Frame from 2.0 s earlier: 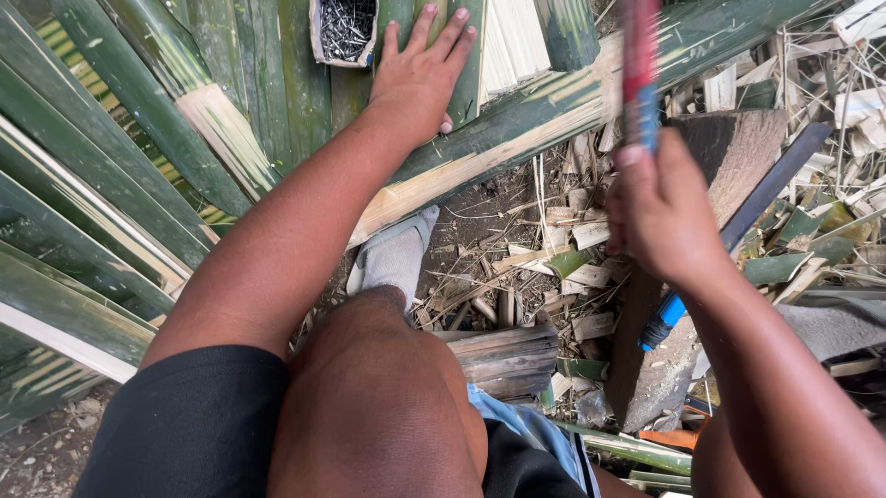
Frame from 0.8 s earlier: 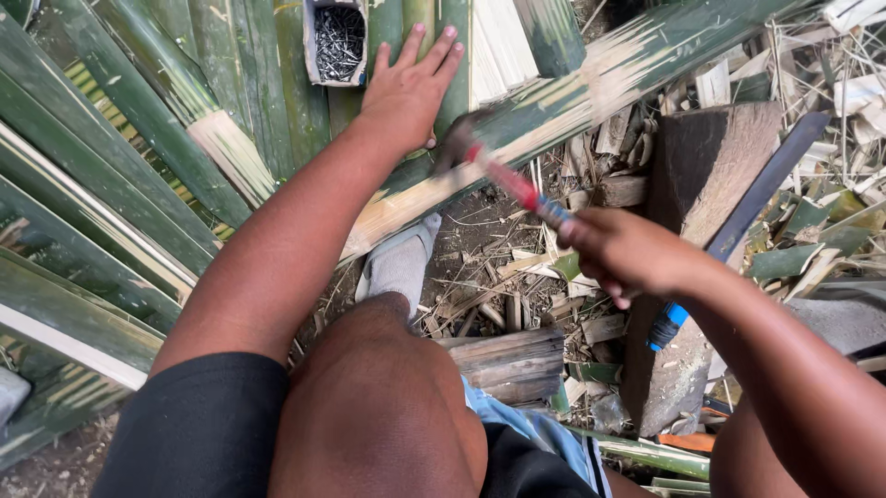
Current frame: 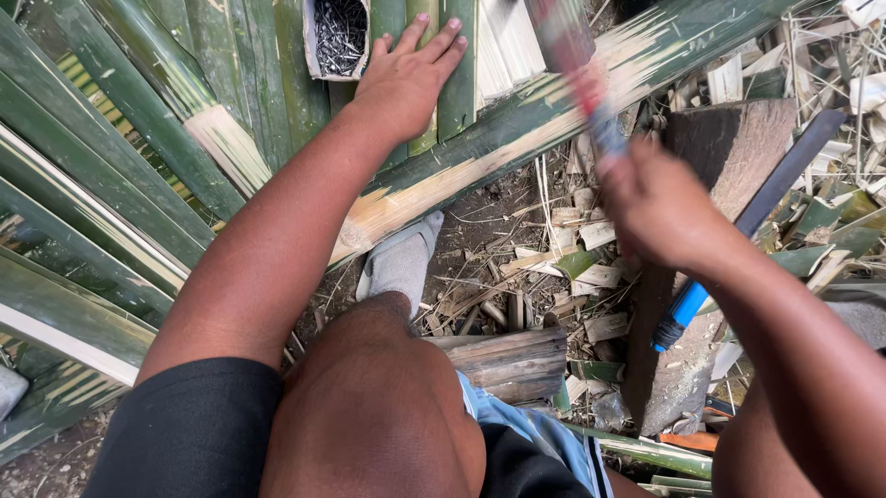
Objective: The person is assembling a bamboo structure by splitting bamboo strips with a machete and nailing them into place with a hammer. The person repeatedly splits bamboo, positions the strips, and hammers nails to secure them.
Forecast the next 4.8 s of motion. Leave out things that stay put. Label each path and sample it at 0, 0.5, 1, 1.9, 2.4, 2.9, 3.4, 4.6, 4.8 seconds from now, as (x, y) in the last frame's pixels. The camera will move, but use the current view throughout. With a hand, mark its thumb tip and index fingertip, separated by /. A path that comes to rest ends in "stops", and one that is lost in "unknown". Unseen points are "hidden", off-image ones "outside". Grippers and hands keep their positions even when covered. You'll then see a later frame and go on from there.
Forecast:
red-handled claw hammer: (588, 90) (550, 144) (564, 156) (419, 202) (275, 162) (264, 157) stops
left hand: (410, 93)/(462, 38) (409, 94)/(460, 35) (405, 93)/(461, 33) (309, 185)/(303, 163) (66, 233)/outside (135, 302)/(49, 314) (137, 231)/(77, 239) (70, 250)/(52, 235) (63, 256)/(47, 239)
right hand: (602, 161)/(618, 182) (587, 205)/(601, 228) (559, 247)/(564, 251) (456, 251)/(467, 227) (358, 251)/(337, 217) (292, 269)/(282, 251) (277, 289)/(278, 271) stops

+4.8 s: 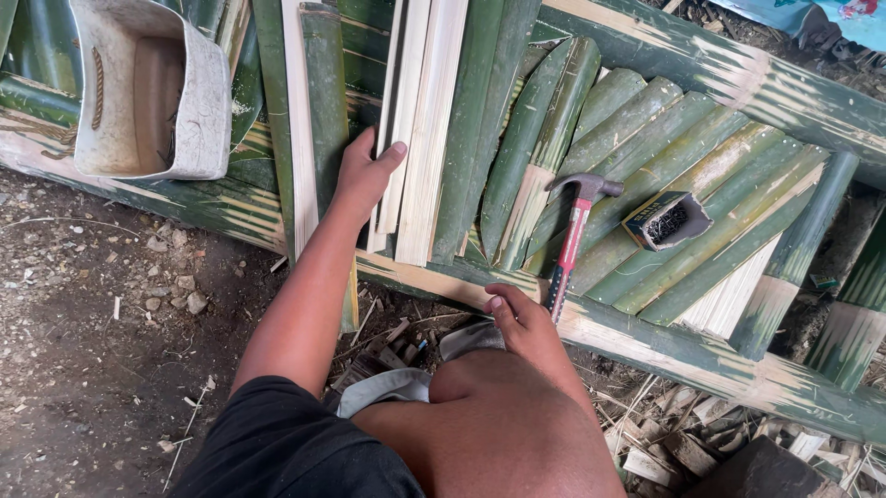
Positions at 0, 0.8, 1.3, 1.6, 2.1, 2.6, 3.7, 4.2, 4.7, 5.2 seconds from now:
green bamboo slat with pale inside: (390, 104) (363, 105) (362, 107) (399, 112) (406, 132) (394, 99) stops
green bamboo slat with pale inside: (408, 104) (395, 111) (392, 105) (448, 119) (448, 119) (448, 119) (492, 147) (569, 145) (564, 146) (561, 145)
green bamboo slat with pale inside: (432, 131) (432, 131) (432, 131) (432, 131) (432, 131) (432, 131) (456, 116) (448, 115) (450, 115) (469, 113)
left hand: (402, 145)/(398, 126) (372, 130)/(372, 129) (375, 131)/(374, 126) (398, 132)/(400, 130) (391, 127)/(415, 126) (390, 135)/(360, 93) (461, 172)/(472, 152) (453, 170)/(418, 139) (445, 174)/(431, 141) (443, 160)/(431, 145)
right hand: (496, 300)/(489, 289) (496, 297)/(490, 287) (498, 298)/(491, 288) (494, 299)/(489, 288) (498, 297)/(492, 287) (500, 299)/(495, 288) (469, 279)/(481, 262) (516, 267)/(503, 266) (527, 269)/(518, 257) (527, 269)/(520, 250)

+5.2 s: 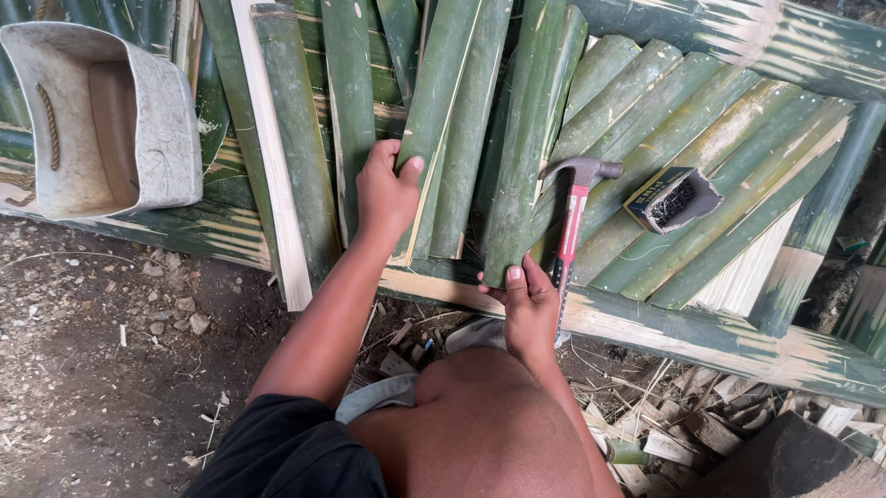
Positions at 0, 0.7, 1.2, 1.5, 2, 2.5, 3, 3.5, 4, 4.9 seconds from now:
yellowish-green bamboo slat: (296, 145) (296, 145) (285, 180) (480, 190) outside outside outside outside outside outside
green bamboo slat with pale inside: (523, 145) (461, 153) (461, 153) hidden hidden hidden hidden hidden hidden hidden
green bamboo slat with pale inside: (432, 111) (437, 145) (437, 145) hidden hidden hidden hidden hidden hidden hidden
left hand: (416, 160)/(402, 145) (383, 191)/(346, 154) (339, 208)/(277, 158) (486, 213)/(466, 179) (648, 462)/(667, 465) outside outside outside outside outside
right hand: (514, 267)/(507, 247) (482, 284)/(492, 259) (458, 303)/(460, 311) (529, 300)/(532, 289) outside outside outside outside outside outside

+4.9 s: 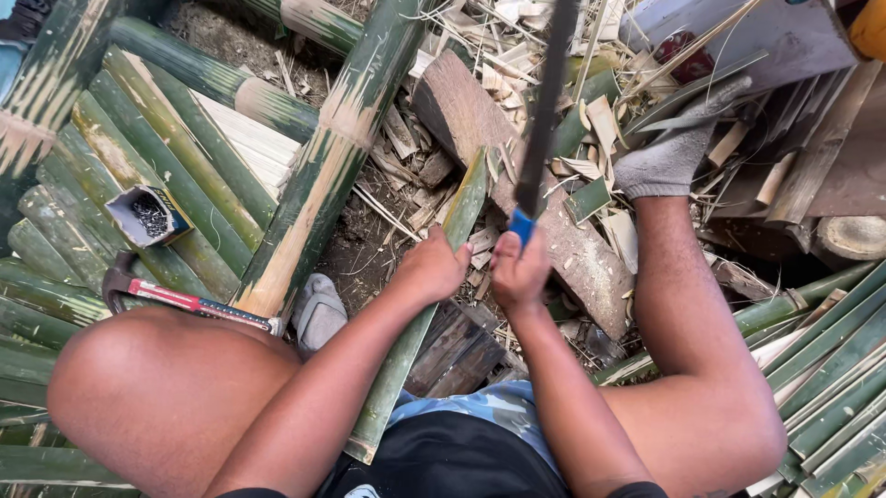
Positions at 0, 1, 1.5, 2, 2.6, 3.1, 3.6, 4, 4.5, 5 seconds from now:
blue-handled machete: (544, 118) (567, 118) (555, 113) (509, 104) (498, 149) (492, 165) (506, 174) (496, 175) (506, 168) (530, 147)
yellowish-green bamboo slat: (419, 311) (412, 304) (414, 305) (413, 287) (431, 303) (421, 308) (422, 315) stops
left hand: (467, 246)/(433, 232) (457, 256)/(426, 242) (456, 261)/(422, 242) (453, 253)/(417, 230) (470, 242)/(435, 225) (468, 238)/(451, 250) (468, 240)/(444, 245) (467, 247)/(441, 244) (468, 247)/(442, 244) (468, 255)/(438, 241)
right hand: (510, 238)/(513, 232) (501, 240)/(505, 232) (500, 236)/(505, 232) (485, 226)/(493, 228) (493, 227)/(504, 214) (492, 238)/(509, 230) (494, 246)/(505, 245) (492, 248)/(506, 242) (493, 250)/(505, 250) (497, 261)/(505, 252)

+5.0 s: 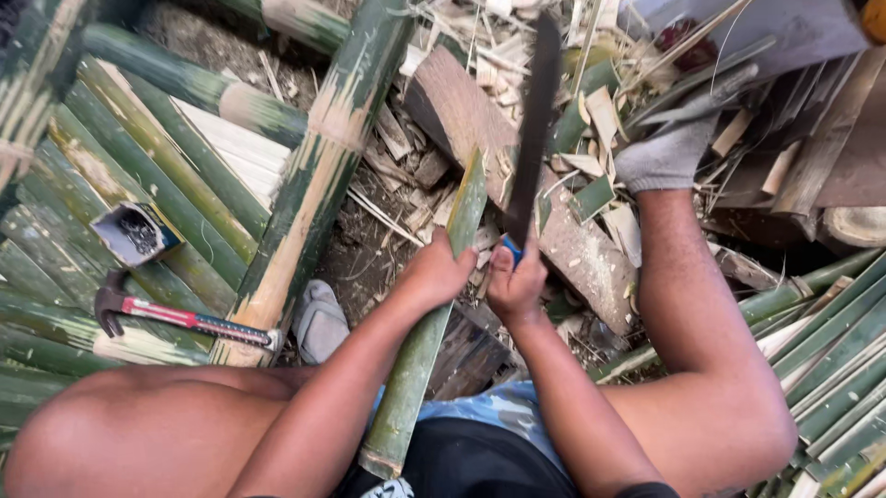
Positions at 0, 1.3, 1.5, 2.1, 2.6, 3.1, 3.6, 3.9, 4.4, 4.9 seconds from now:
blue-handled machete: (532, 138) (507, 142) (483, 150) (380, 131) (292, 78) (278, 65) (284, 73) (344, 107) (361, 144) (328, 154)
yellowish-green bamboo slat: (426, 315) (424, 305) (427, 302) (259, 198) (241, 207) (237, 212) (236, 212) (243, 212) (263, 213) (257, 210)
left hand: (473, 253)/(441, 238) (463, 263)/(425, 228) (463, 264)/(425, 226) (266, 176)/(202, 171) (225, 160)/(176, 130) (227, 168)/(177, 138) (219, 162)/(173, 133) (217, 164)/(213, 146) (242, 173)/(236, 157) (239, 173)/(233, 159)
right hand: (502, 256)/(509, 247) (494, 237)/(504, 236) (484, 231)/(497, 233) (408, 223)/(412, 229) (342, 166)/(349, 145) (329, 137)/(336, 126) (335, 135)/(345, 130) (391, 109)/(396, 95) (369, 89)/(361, 86) (336, 79)/(333, 74)

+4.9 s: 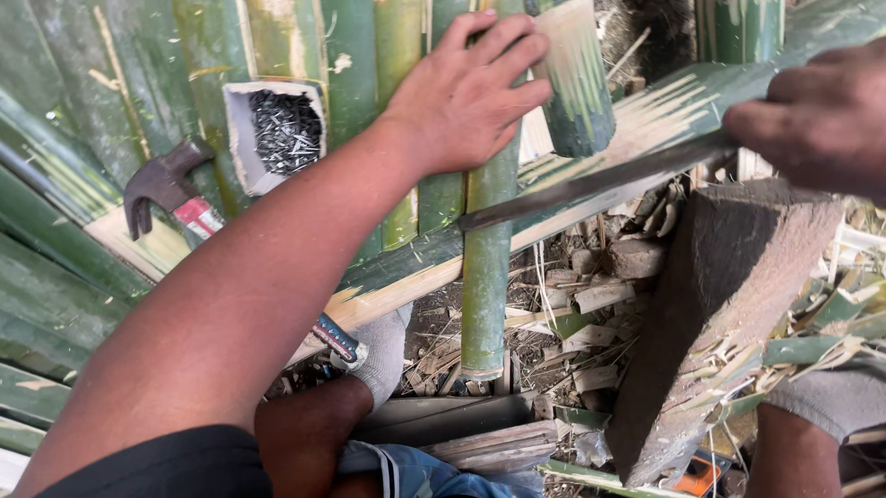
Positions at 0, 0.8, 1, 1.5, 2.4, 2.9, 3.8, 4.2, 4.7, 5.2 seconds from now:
blue-handled machete: (609, 180) (683, 337) (701, 377) (712, 368) outside (777, 376) (700, 292) (718, 391) (722, 361) (712, 339)
yellowish-green bamboo slat: (491, 187) (515, 207) (589, 275) (697, 323) (706, 323) (761, 348) (625, 314) (653, 300) (680, 285) (682, 285)
left hand: (515, 118)/(527, 93) (564, 156)/(531, 131) (599, 258)/(536, 213) (595, 345)/(608, 313) (610, 356)/(595, 331) (616, 368)/(611, 336) (607, 331)/(609, 292) (632, 298)/(646, 291) (674, 303)/(678, 289) (668, 307)/(664, 284)
right hand: (745, 144)/(748, 133) (631, 388)/(621, 387) (639, 398)/(635, 400) (621, 416)/(630, 404) (693, 466)/(707, 447) (661, 407)/(674, 403) (617, 344)/(628, 339) (642, 434)/(654, 422) (646, 421)/(650, 419) (636, 401)/(630, 401)

